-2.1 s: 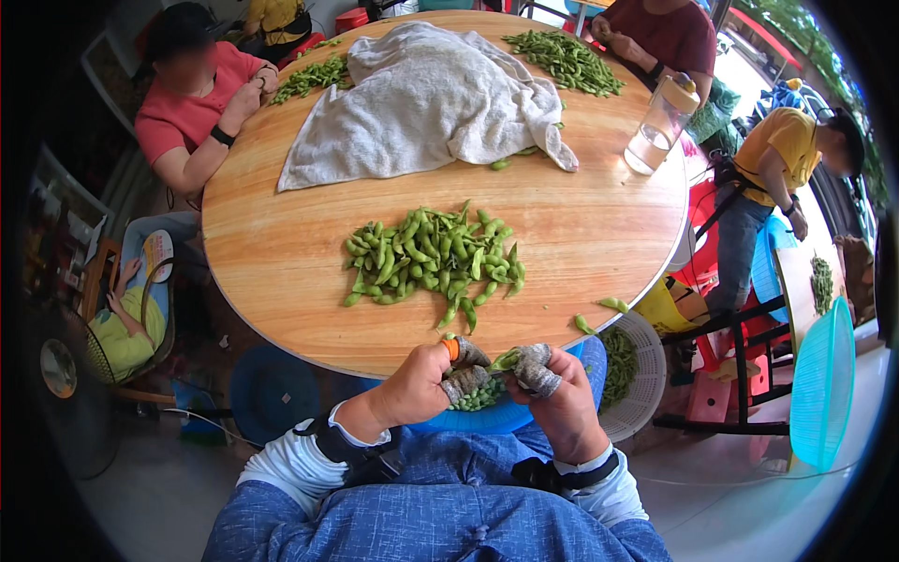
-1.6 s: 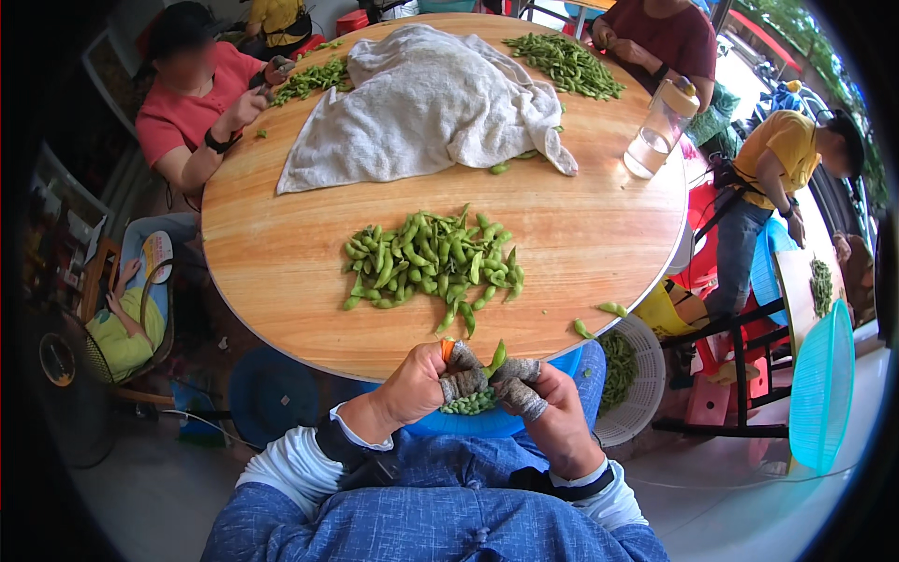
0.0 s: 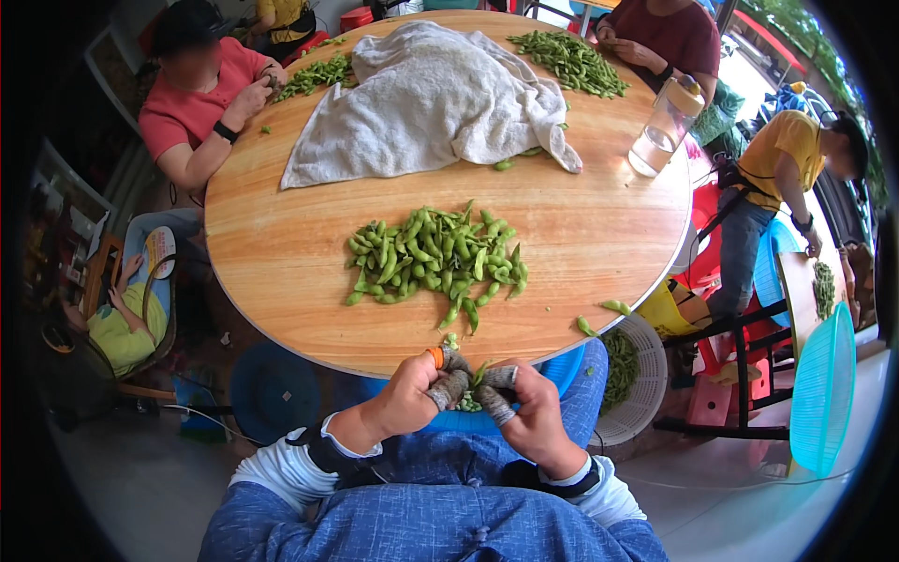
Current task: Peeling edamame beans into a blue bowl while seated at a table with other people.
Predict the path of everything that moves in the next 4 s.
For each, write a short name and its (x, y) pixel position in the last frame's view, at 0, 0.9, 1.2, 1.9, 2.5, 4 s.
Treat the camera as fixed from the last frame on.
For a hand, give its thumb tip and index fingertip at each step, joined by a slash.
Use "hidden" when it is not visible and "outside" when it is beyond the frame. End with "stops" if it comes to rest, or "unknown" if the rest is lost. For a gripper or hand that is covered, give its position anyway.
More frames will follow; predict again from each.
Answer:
green edamame pod: (479, 375) (583, 327) (619, 334) hidden hidden hidden
green edamame pod: (472, 316) (472, 316) (472, 316) (491, 327) (496, 368) (496, 360)
left hand: (467, 379)/(472, 379) (449, 352)/(451, 335) (463, 390)/(468, 373) (484, 330)/(478, 331) (487, 371)/(482, 373) (486, 383)/(489, 373)
right hand: (485, 396)/(485, 384) (589, 342)/(589, 334) (652, 343)/(656, 327) (535, 364)/(531, 342) (513, 377)/(502, 365) (504, 371)/(494, 361)

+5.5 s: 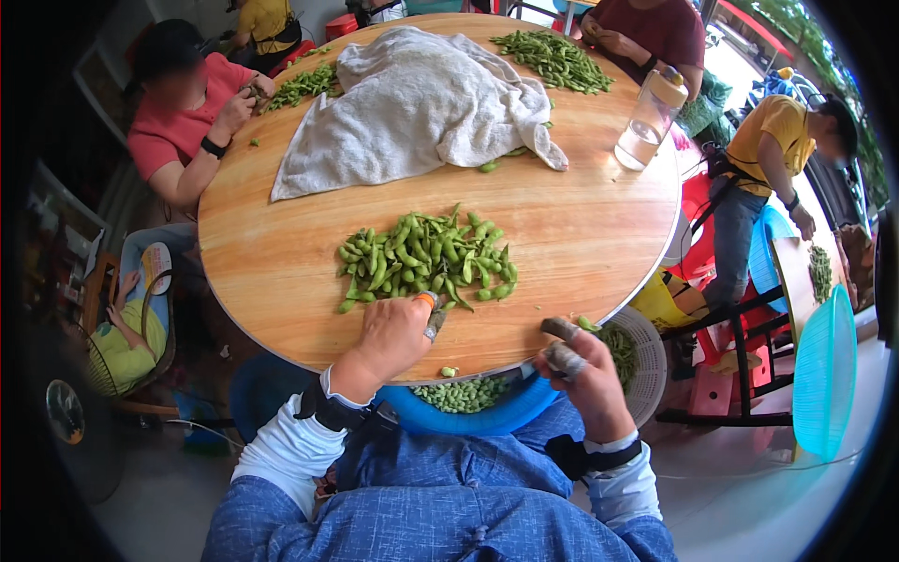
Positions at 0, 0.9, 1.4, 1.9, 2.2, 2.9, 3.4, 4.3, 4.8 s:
green edamame pod: (447, 306) (464, 339) (477, 371) (478, 367) (477, 369) (474, 368) (475, 375) (451, 364) (473, 366)
left hand: (438, 317)/(426, 309) (457, 343)/(472, 349) (472, 375)/(473, 367) (455, 388)/(456, 365) (447, 389)/(450, 375) (470, 383)/(462, 366) (477, 381)/(474, 371) (454, 370)/(459, 355) (459, 363)/(466, 341)
right hand: (565, 339)/(555, 326) (474, 382)/(466, 363) (498, 376)/(488, 353) (500, 370)/(485, 370) (499, 372)/(486, 373) (496, 376)/(486, 369) (496, 388)/(491, 376) (497, 380)/(490, 365) (483, 381)/(484, 361)

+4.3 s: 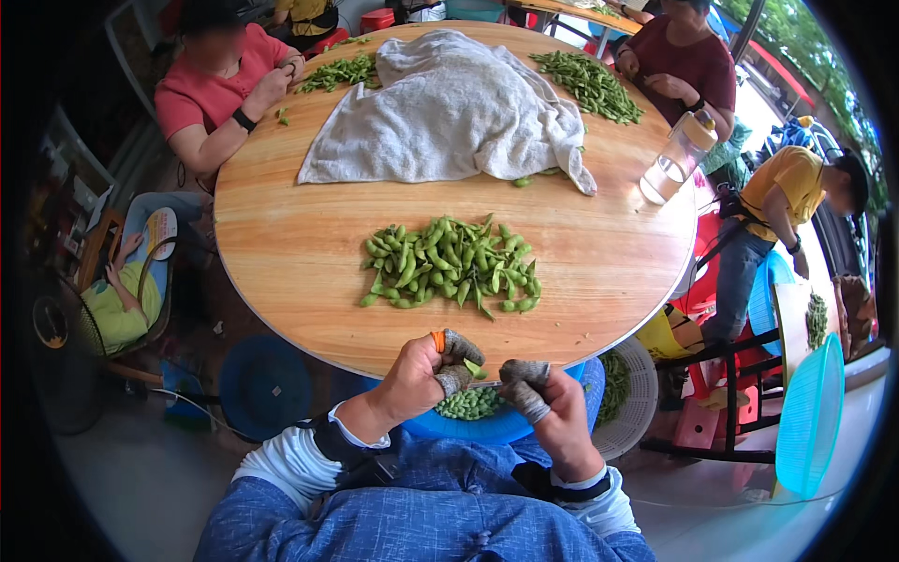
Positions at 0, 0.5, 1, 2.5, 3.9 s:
green edamame pod: (473, 368) (492, 372) (504, 373) (505, 368) (493, 371)
left hand: (470, 375)/(477, 360) (476, 368)/(485, 348) (485, 384)/(500, 369) (469, 400)/(482, 380) (488, 387)/(488, 392)

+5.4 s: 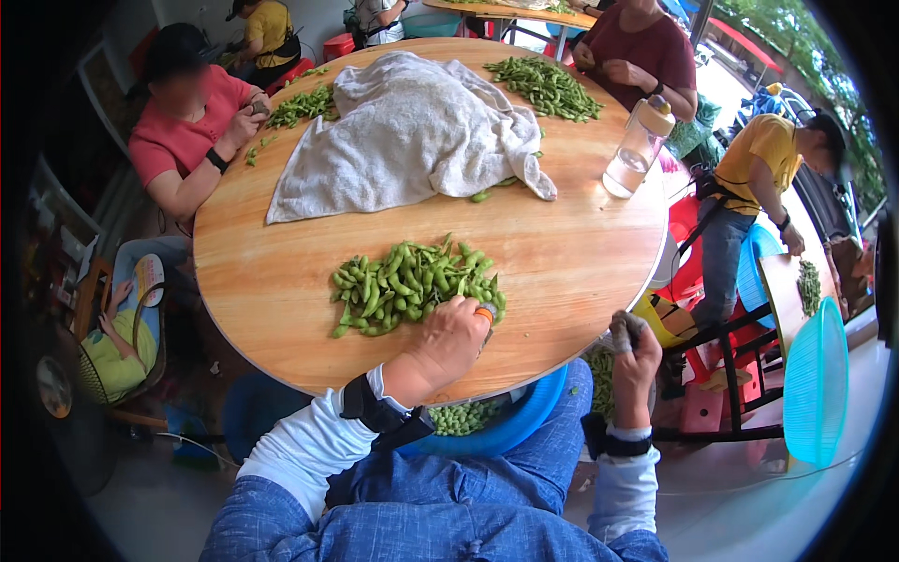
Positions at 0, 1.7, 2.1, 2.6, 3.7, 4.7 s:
green edamame pod: (486, 311) (454, 419) (448, 414) (450, 418) (458, 404) (444, 403)
left hand: (480, 330)/(477, 323) (434, 438)/(439, 417) (444, 419)/(453, 409) (439, 406)/(451, 422) (448, 425)/(453, 404) (448, 409)/(459, 411)
right hand: (619, 323)/(618, 316) (468, 418)/(461, 408) (468, 423)/(460, 411) (470, 433)/(463, 427) (465, 417)/(460, 402) (461, 421)/(460, 412)

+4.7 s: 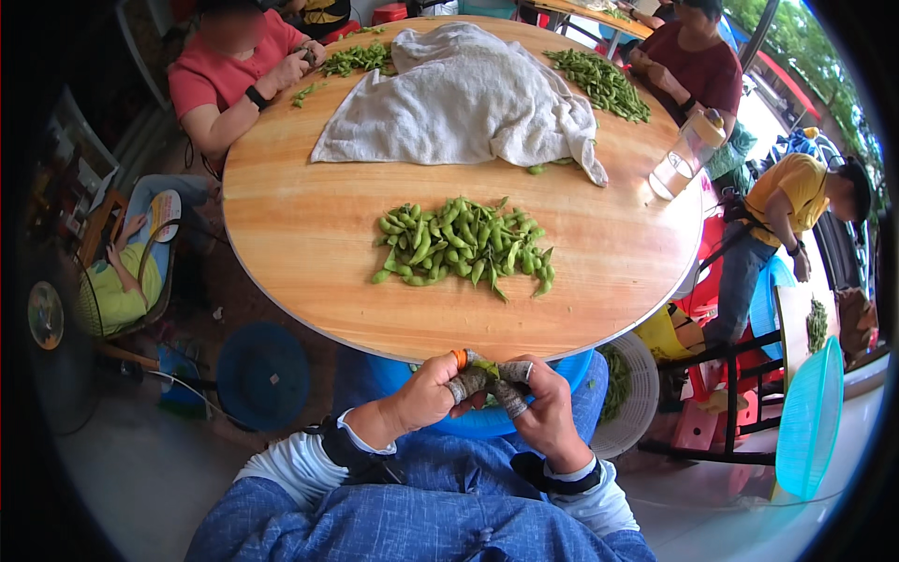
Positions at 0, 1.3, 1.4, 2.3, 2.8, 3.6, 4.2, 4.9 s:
green edamame pod: hidden (457, 311) (460, 312) (455, 305) (458, 305) (459, 305) (489, 340) (492, 357)
left hand: (484, 375)/(492, 378) (438, 322)/(437, 315) (440, 323)/(441, 317) (442, 316)/(445, 310) (442, 319)/(445, 310) (443, 319)/(445, 313) (468, 346)/(480, 338) (474, 372)/(486, 373)
right hand: (497, 388)/(498, 379) (547, 414)/(552, 379) (559, 429)/(568, 393) (749, 541)/(783, 481) unknown

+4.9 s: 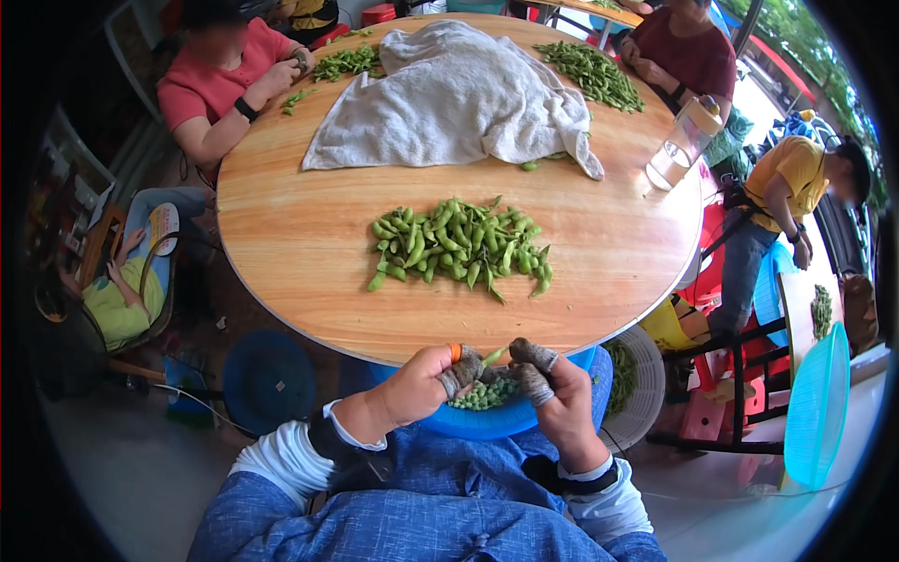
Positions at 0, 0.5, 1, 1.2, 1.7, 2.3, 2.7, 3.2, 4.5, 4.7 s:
green edamame pod: (492, 358) (502, 369) (511, 378) (508, 373) (512, 372) (504, 365) (503, 368) (498, 379) (484, 388) (491, 390)
left hand: (475, 374)/(487, 374) (465, 395)/(484, 368) (474, 404)/(483, 376) (474, 405)/(481, 374) (470, 406)/(481, 376) (472, 395)/(482, 368) (483, 375)/(488, 370) (504, 393)/(506, 385) (481, 393)/(492, 390) (480, 394)/(499, 384)
right hand: (516, 377)/(519, 346) (518, 387)/(504, 375) (520, 393)/(510, 379) (525, 395)/(514, 387) (520, 388)/(513, 386) (511, 378)/(502, 367) (509, 385)/(502, 370) (509, 388)/(501, 376) (501, 408)/(498, 395) (512, 406)/(511, 394)

